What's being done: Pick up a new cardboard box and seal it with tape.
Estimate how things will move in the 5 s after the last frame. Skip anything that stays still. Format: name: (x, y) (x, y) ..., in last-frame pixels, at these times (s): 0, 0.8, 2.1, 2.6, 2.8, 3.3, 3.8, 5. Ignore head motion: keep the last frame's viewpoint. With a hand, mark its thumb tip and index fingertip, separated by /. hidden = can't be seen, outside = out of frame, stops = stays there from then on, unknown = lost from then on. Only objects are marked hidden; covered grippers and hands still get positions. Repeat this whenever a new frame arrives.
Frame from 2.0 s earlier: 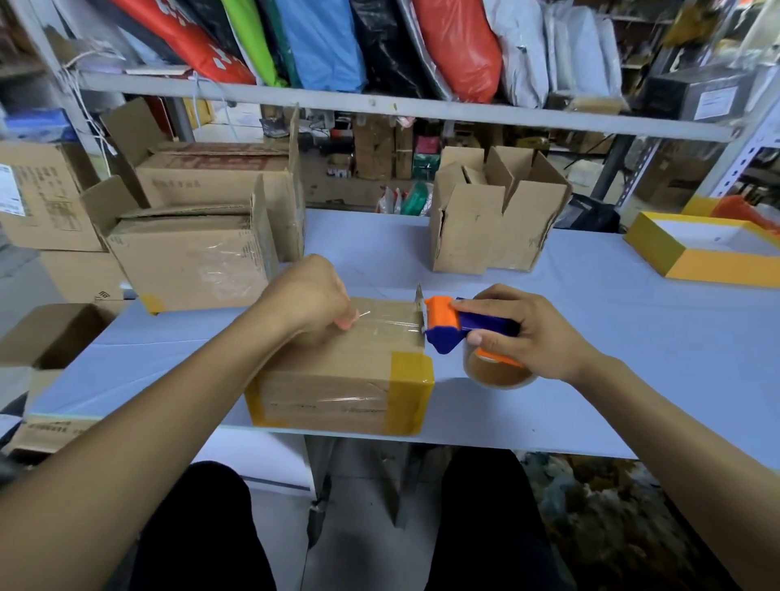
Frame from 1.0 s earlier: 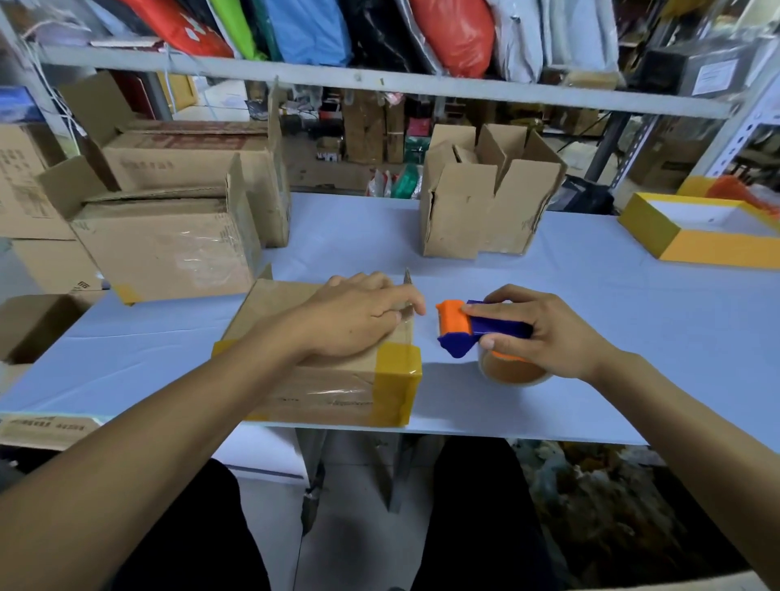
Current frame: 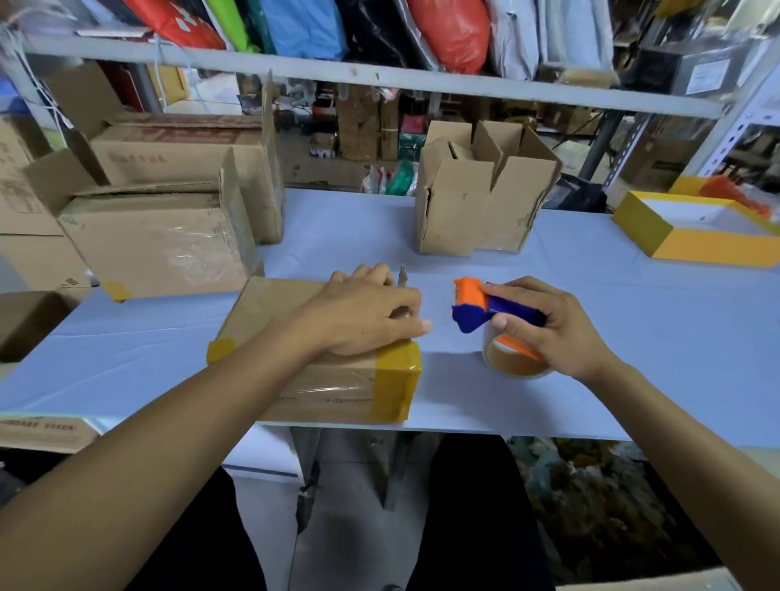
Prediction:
small cardboard box with yellow tape corners: (319, 351) (349, 340) (347, 339) (350, 335) (348, 336) (346, 338) (347, 339) (336, 329)
orange and blue tape dispenser: (502, 322) (469, 291) (487, 313) (480, 321) (479, 321) (492, 329) (485, 331) (465, 286)
left hand: (425, 318)/(408, 326) (402, 261)/(411, 282) (359, 293)/(338, 291) (420, 308)/(417, 305) (423, 313)/(411, 313) (422, 315)/(436, 321) (421, 317)/(428, 324) (423, 337)/(432, 320)
right hand: (494, 316)/(482, 291) (464, 288)/(450, 257) (478, 308)/(461, 281) (472, 315)/(454, 289) (469, 317)/(452, 292) (476, 327)/(457, 302) (467, 326)/(445, 304) (472, 307)/(459, 271)

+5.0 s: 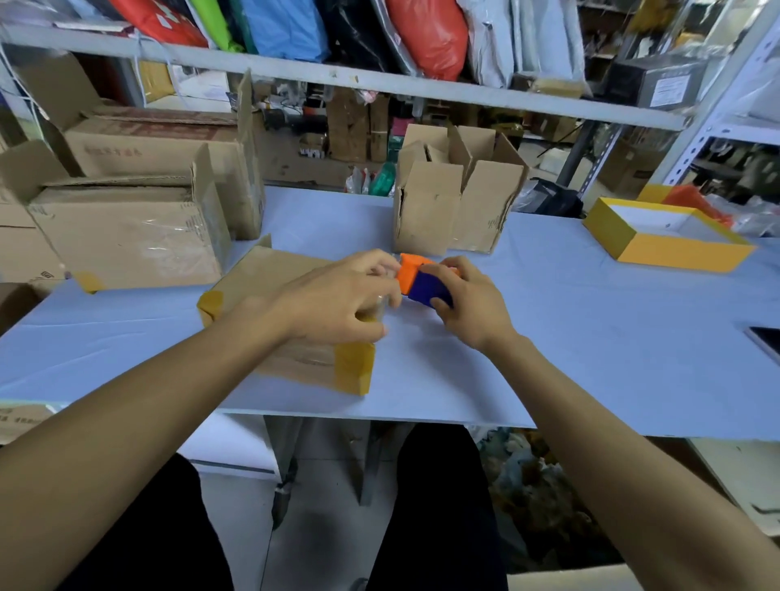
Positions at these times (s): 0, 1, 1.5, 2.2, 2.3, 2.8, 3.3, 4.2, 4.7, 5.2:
small cardboard box with yellow tape corners: (299, 319) (294, 295) (293, 292) (299, 291) (299, 290) (300, 289) (297, 288) (300, 289) (290, 313) (308, 287)
orange and blue tape dispenser: (431, 283) (428, 301) stops
left hand: (382, 329)/(393, 313) (299, 304)/(304, 284) (306, 313)/(307, 285) (314, 314)/(309, 288) (310, 305)/(309, 287) (316, 305)/(318, 296) (322, 301)/(321, 295) (286, 311)/(292, 286) (307, 321)/(312, 296) (282, 264)/(245, 221)
right hand: (439, 303)/(427, 269) (309, 303)/(336, 296) (314, 312)/(321, 292) (343, 307)/(336, 290) (346, 305)/(338, 289) (351, 309)/(343, 288) (327, 308)/(326, 293) (343, 305)/(340, 294) (379, 283)/(371, 274) (352, 291)/(348, 263)

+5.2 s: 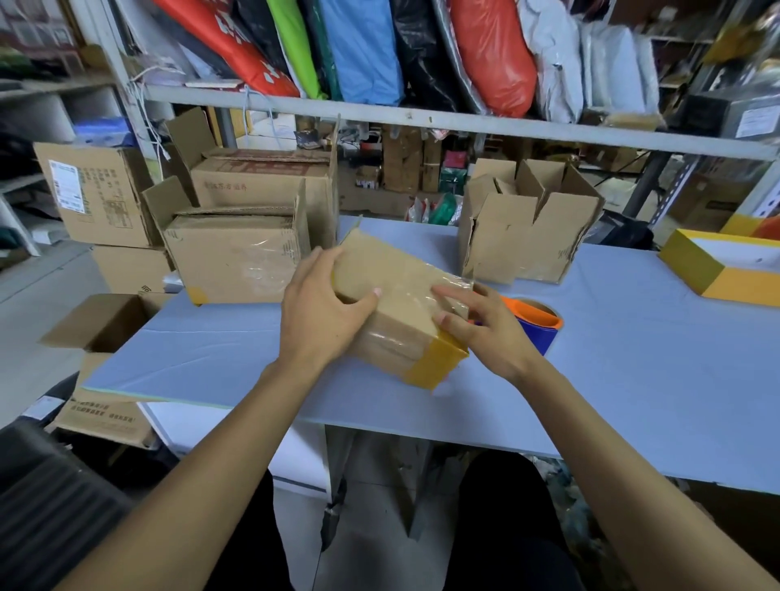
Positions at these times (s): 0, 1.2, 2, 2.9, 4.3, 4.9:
small cardboard box with yellow tape corners: (396, 308) (431, 302) (403, 345) (405, 347) stops
orange and blue tape dispenser: (529, 324) (529, 324) (529, 324) (513, 315) (536, 291) (534, 298)
left hand: (376, 286)/(345, 247) (480, 324)/(481, 243) (463, 297)/(432, 292) (485, 314)/(471, 285) (480, 275)/(488, 275) (452, 283)/(452, 282)
right hand: (436, 314)/(432, 287) (505, 266)/(487, 273) (463, 333)/(463, 296) (509, 327)/(484, 288) (522, 309)/(530, 251) (524, 304)/(509, 265)

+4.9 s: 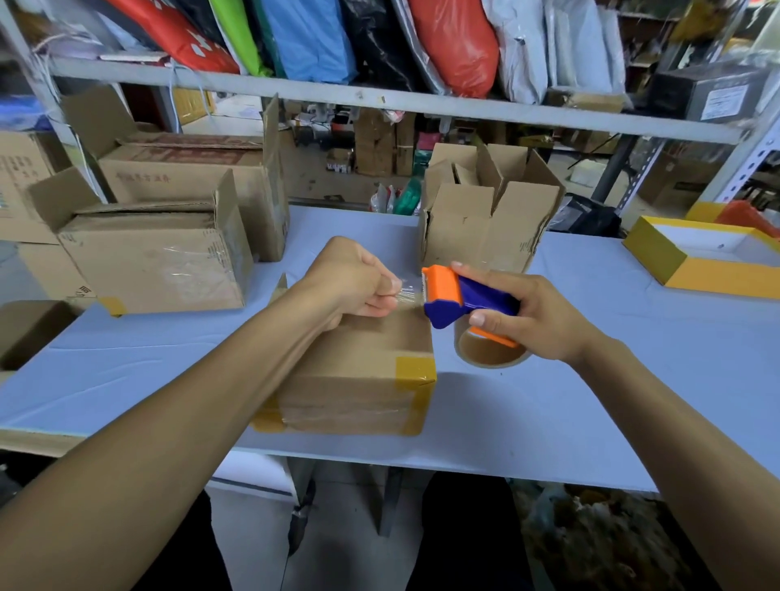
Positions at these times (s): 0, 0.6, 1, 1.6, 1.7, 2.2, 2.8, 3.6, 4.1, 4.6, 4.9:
orange and blue tape dispenser: (477, 311) (489, 313) (487, 321) (475, 322) (478, 324) (490, 328) (483, 339) (513, 347) (472, 311) (443, 321) (471, 325)
left hand: (393, 289)/(393, 289) (368, 291)/(366, 289) (377, 295)/(340, 286) (444, 326)/(437, 288) (443, 326)/(432, 293) (440, 325)/(435, 296) (433, 324)/(429, 323) (431, 328)/(427, 340) (423, 282)/(421, 316) (394, 297)/(385, 316) (373, 302)/(355, 314)
right hand: (470, 314)/(455, 268) (485, 320)/(468, 277) (475, 326)/(458, 285) (470, 326)/(454, 289) (477, 324)/(461, 289) (491, 330)/(469, 296) (457, 331)/(444, 309) (501, 337)/(487, 302) (480, 301)/(467, 260) (457, 315)/(442, 273) (479, 319)/(462, 279)

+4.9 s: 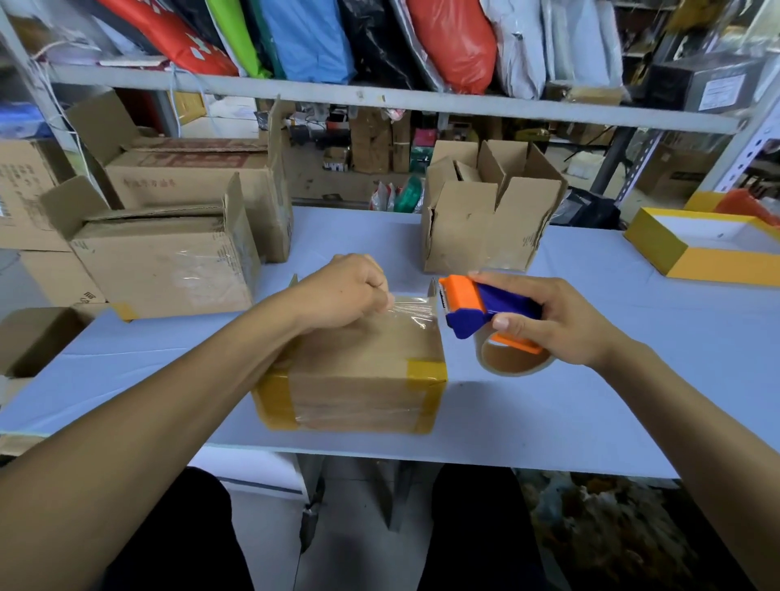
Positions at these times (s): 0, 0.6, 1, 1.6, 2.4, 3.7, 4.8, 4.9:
orange and blue tape dispenser: (496, 320) (491, 341) (490, 342) (497, 344) (505, 355) (520, 336) (501, 333) (511, 342)
left hand: (385, 300)/(367, 313) (367, 321)/(337, 318) (406, 325)/(399, 319) (450, 349)/(429, 315) (450, 346)/(452, 334) (447, 334)/(439, 338) (365, 309)/(368, 316) (354, 315)/(356, 321)
right hand: (490, 314)/(471, 275) (482, 335)/(463, 298) (483, 335)/(463, 298) (492, 339)/(473, 301) (485, 349)/(463, 313) (514, 337)/(503, 297) (495, 334)/(475, 287) (502, 344)/(485, 300)

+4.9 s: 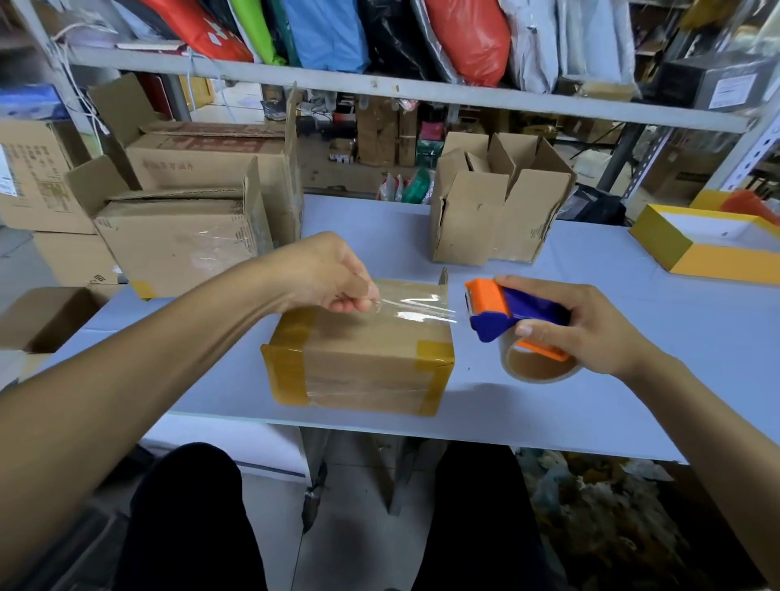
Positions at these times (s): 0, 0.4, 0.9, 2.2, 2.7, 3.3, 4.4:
small cardboard box with yellow tape corners: (361, 347) (361, 347) (361, 347) (370, 350) (361, 348) (359, 343) (364, 300)
orange and blue tape dispenser: (522, 324) (513, 346) (509, 352) (520, 366) (529, 362) (484, 310) (508, 322)
left hand: (370, 295)/(372, 301) (368, 314)/(365, 325) (397, 293)/(415, 284) (455, 347)/(464, 340) (455, 348)/(450, 353) (444, 365)/(451, 312) (370, 327)/(368, 290)
right hand: (513, 325)/(497, 284) (503, 342)/(485, 301) (498, 345)/(481, 307) (509, 363)/(486, 319) (512, 355)/(490, 319) (486, 321)/(475, 281) (385, 320)/(397, 299)

